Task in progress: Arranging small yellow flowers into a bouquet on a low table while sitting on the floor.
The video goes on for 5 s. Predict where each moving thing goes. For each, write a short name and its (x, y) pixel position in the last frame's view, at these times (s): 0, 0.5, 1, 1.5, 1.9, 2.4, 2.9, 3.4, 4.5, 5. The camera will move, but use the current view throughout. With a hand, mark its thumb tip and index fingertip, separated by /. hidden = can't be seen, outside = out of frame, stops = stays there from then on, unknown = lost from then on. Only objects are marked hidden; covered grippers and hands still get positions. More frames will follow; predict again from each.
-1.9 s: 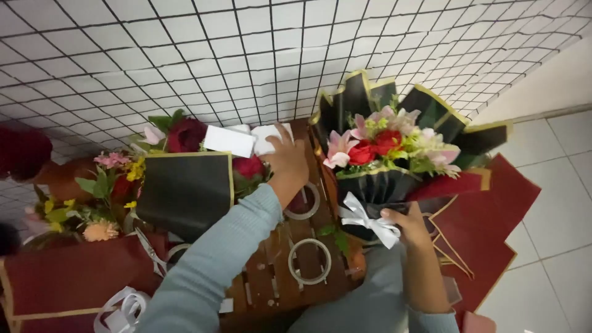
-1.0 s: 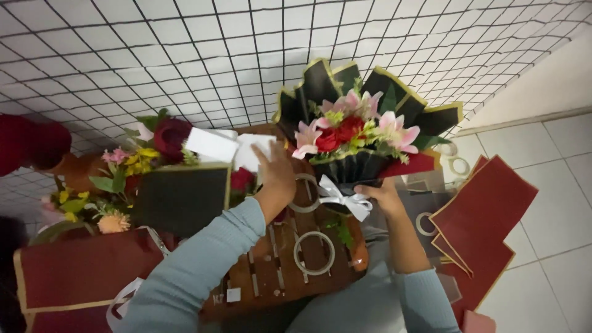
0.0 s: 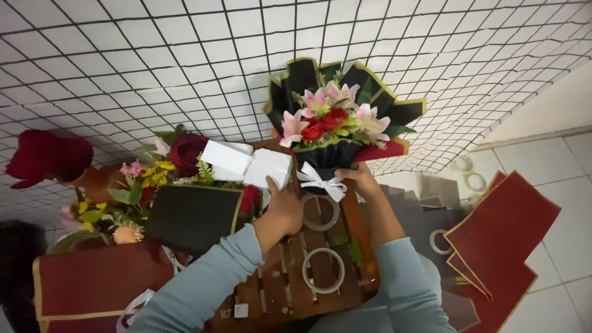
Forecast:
rectangular white foam block: (227, 157) (227, 157) (227, 157) (227, 157) (227, 157) (227, 157) (227, 157) (227, 157) (223, 156) (255, 258)
black wrapping sheet with gold border: (194, 216) (194, 216) (194, 216) (194, 216) (194, 216) (213, 212) (168, 239) (129, 257) (100, 277) (100, 277)
dark red peony with long stem: hidden hidden (303, 203) (303, 203) (299, 208) (290, 229) (273, 249) (223, 232) (200, 242) (200, 242)
left hand: (291, 213)/(295, 202) (299, 211)/(296, 208) (321, 230)/(319, 216) (235, 305)/(244, 294) (218, 293)/(213, 275) (242, 255)/(195, 233) (146, 298)/(79, 289) (95, 303)/(36, 308) (171, 282)/(151, 261) (230, 311)/(212, 269)
right hand: (337, 179)/(342, 154) (351, 179)/(357, 151) (368, 219)/(367, 208) (297, 234)/(307, 198) (281, 231)/(306, 204) (274, 260)/(302, 226) (259, 277)/(282, 232) (212, 268)/(222, 227) (225, 171)/(230, 147) (255, 286)/(259, 247)

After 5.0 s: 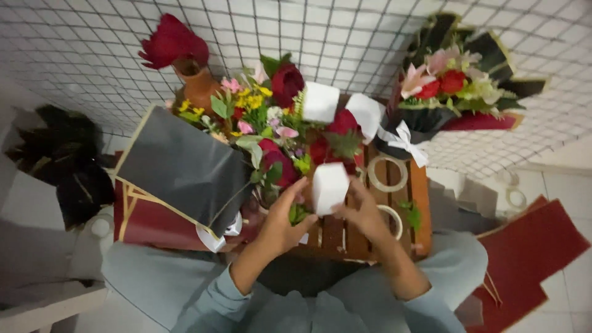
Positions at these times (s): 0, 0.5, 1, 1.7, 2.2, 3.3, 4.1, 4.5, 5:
rectangular white foam block: (330, 188) (330, 218) (334, 221) (335, 219) (328, 214) stops
sprig of small yellow flowers: (252, 98) (252, 98) (252, 98) (252, 98) (252, 98) (252, 98) (255, 95) (274, 74) (326, 57)
left hand: (315, 216)/(305, 178) (320, 229)/(321, 200) (327, 233)/(324, 197) (327, 229)/(328, 199) (327, 235)/(317, 184) (275, 171)/(279, 157) (264, 176)/(272, 165) (264, 172)/(271, 164) (241, 143)/(253, 137)
right hand: (331, 208)/(339, 178) (333, 233)/(332, 205) (333, 237)/(340, 196) (332, 235)/(337, 198) (338, 242)/(355, 184) (301, 131)/(299, 123) (247, 116)/(257, 112) (278, 106)/(284, 101) (320, 94)/(321, 89)

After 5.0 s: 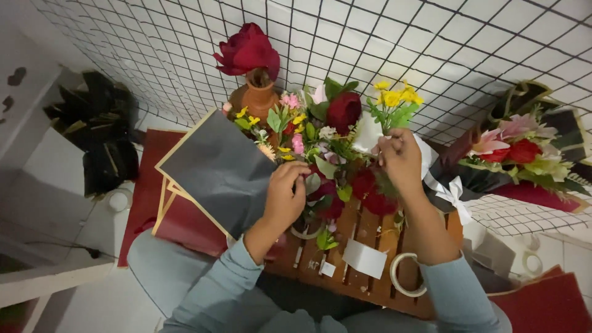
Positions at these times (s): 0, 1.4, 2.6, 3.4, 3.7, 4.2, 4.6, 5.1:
sprig of small yellow flowers: (396, 102) (383, 142) (385, 218) (341, 270) (338, 260) (342, 258) (341, 241) (370, 233)
small red rose with leaves: (289, 128) (296, 114) (256, 200) stops
left hand: (299, 174)/(312, 170) (294, 132)/(298, 113) (276, 225)/(275, 212) (327, 284)/(338, 269) (329, 275)/(338, 260) (327, 268)/(338, 248) (332, 259)/(337, 253) (354, 274)/(346, 251)
right hand: (385, 140)/(386, 134) (366, 179)/(364, 178) (362, 245)/(359, 249) (388, 299)/(378, 274) (377, 282)/(371, 278) (370, 278)/(370, 268) (373, 274)/(376, 270) (375, 273)/(370, 266)

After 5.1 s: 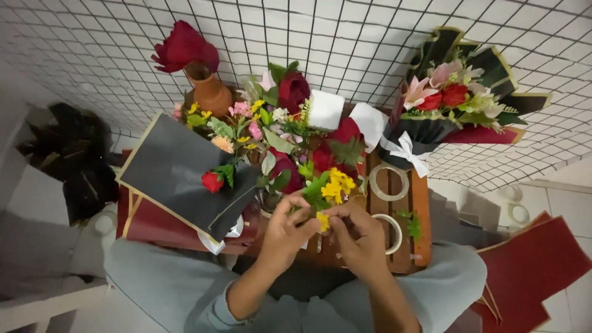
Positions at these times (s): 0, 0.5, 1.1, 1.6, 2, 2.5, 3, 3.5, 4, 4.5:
sprig of small yellow flowers: (331, 191) (328, 188) (334, 198) (322, 202) (321, 207) (320, 205) (324, 207) (319, 209) stops
left hand: (315, 228)/(306, 208) (315, 224)/(317, 223) (310, 232)/(313, 228) (290, 227)/(292, 222) (309, 223)/(304, 199) (316, 218)/(314, 214) (322, 230)/(316, 229) (321, 215)/(316, 209) (314, 211)/(313, 218) (309, 210)/(311, 221)
right hand: (333, 222)/(327, 216) (321, 225)/(322, 221) (328, 221)/(317, 219) (349, 210)/(350, 197) (334, 212)/(339, 202) (319, 223)/(329, 205) (334, 208)/(335, 203) (323, 220)/(330, 207) (313, 222)/(321, 211) (329, 209)/(320, 216)

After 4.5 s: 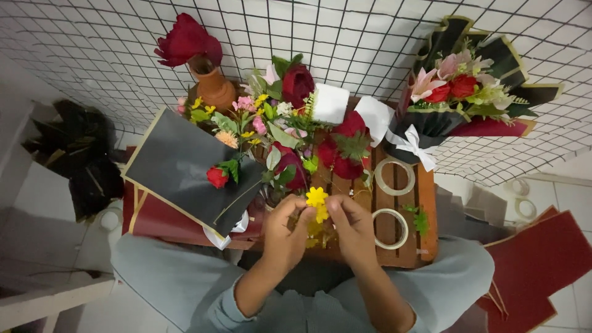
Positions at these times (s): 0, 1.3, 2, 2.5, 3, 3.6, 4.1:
sprig of small yellow flowers: (317, 205) (320, 219) (320, 224) (311, 221) (315, 222) stops
left hand: (312, 204)/(313, 216) (318, 215)/(317, 220) (315, 206)/(316, 216) (305, 204)/(307, 217) stops
right hand: (332, 204)/(323, 211) (319, 204)/(320, 196) (327, 200)/(320, 202) (319, 208)/(315, 204) (321, 204)/(316, 208) (314, 208)/(314, 208) (314, 209)/(315, 211)

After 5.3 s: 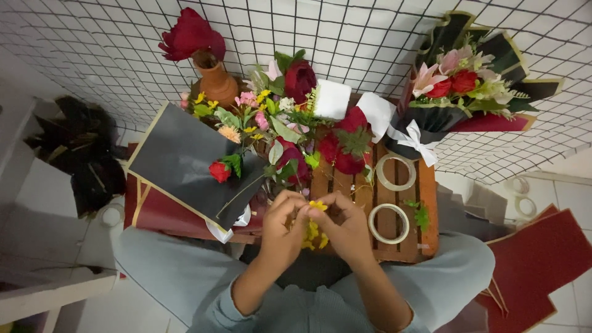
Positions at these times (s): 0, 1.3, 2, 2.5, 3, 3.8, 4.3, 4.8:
sprig of small yellow flowers: (314, 225) (308, 221) (305, 218) (308, 221) (309, 221) (309, 222) (309, 219) (306, 211)
left hand: (308, 205)/(312, 218) (302, 211)/(303, 216) (298, 211)/(302, 215) (303, 207)/(304, 218) (302, 211)/(302, 211) (302, 211)/(305, 213) (300, 208)/(303, 209) (295, 199)/(301, 203)
right hand: (310, 208)/(314, 208) (316, 210)/(312, 209) (313, 214)/(309, 207) (301, 221)/(303, 208) (308, 221)/(308, 208) (309, 215)/(310, 207) stops

